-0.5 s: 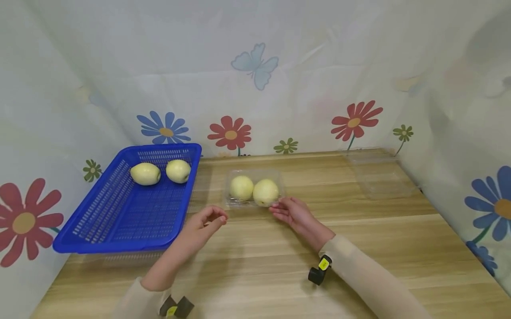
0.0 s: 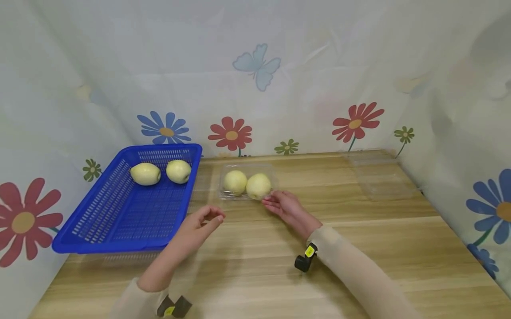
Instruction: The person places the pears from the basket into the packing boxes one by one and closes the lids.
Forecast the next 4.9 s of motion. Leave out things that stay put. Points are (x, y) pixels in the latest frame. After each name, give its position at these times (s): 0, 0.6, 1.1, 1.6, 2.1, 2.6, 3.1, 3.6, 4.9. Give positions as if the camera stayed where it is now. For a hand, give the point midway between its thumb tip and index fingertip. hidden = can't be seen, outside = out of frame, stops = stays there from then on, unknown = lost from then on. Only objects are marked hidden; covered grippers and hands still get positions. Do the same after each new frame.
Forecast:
closed clear plastic box with two pears: (248, 183) (242, 178) (239, 176) (236, 172) (233, 169) (230, 167) stops
right hand: (265, 192) (259, 186) (256, 184) (251, 181) (248, 177) (243, 176) (243, 173) (256, 176) (297, 199)

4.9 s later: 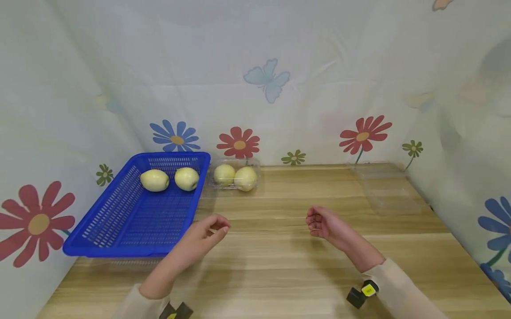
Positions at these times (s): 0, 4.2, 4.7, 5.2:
open clear plastic clamshell box: (387, 188) hidden hidden (370, 203)

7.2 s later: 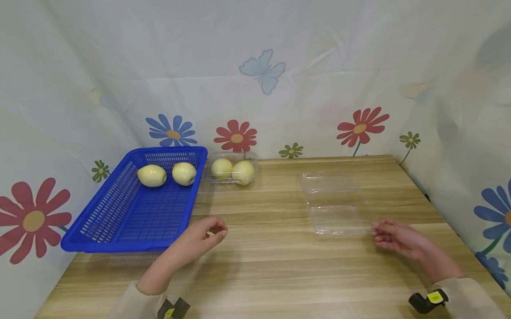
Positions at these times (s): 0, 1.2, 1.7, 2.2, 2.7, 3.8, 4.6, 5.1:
open clear plastic clamshell box: (334, 203) (306, 207) (300, 206) (294, 207) (290, 206) stops
left hand: (224, 230) (225, 232) (225, 232) (225, 232) (225, 229) (189, 162) (172, 161) (170, 165)
right hand: (364, 224) (335, 226) (327, 226) (319, 226) (315, 225) stops

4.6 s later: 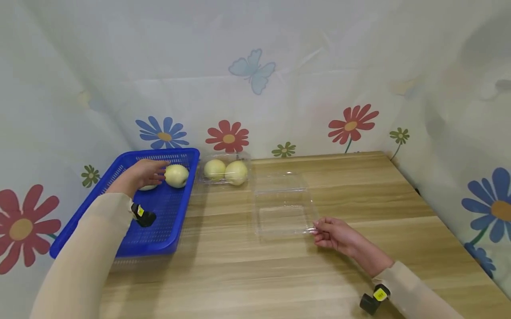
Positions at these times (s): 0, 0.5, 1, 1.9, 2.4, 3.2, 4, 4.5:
pale yellow pear: (176, 175) (176, 175) (176, 175) (177, 174) (178, 174) (172, 169) (161, 160) (161, 154)
left hand: (164, 162) (161, 168) (164, 171) (171, 172) (174, 174) (172, 167) (159, 155) (160, 149)

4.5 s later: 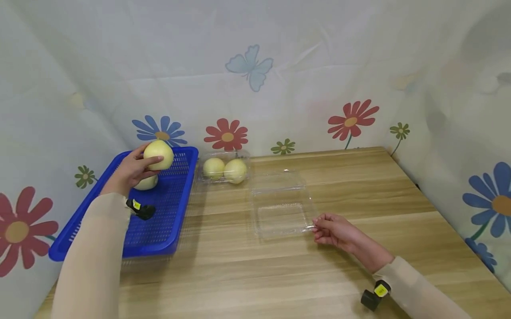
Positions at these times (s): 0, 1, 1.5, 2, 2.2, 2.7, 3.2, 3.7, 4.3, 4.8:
pale yellow pear: (158, 155) (159, 144) (166, 139) (170, 137) (171, 137) (189, 141) (206, 142) (220, 146) (232, 156) (242, 163)
left hand: (157, 149) (156, 138) (162, 133) (166, 131) (168, 131) (184, 135) (200, 137) (214, 142) (226, 152) (236, 159)

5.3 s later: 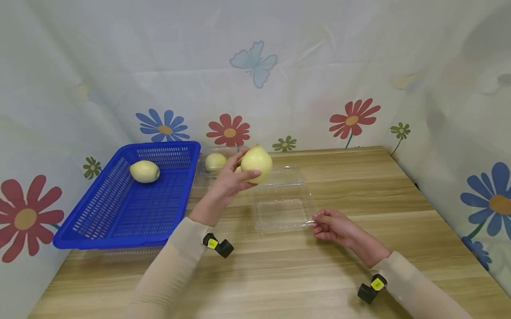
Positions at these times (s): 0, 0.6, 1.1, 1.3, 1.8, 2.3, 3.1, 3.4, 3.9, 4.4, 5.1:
pale yellow pear: (256, 165) (275, 174) (288, 185) (292, 188) (297, 193) (301, 198) (298, 203) stops
left hand: (249, 160) (268, 169) (283, 180) (287, 183) (292, 187) (296, 193) (295, 197) (294, 198) (291, 199) (289, 197) (286, 192)

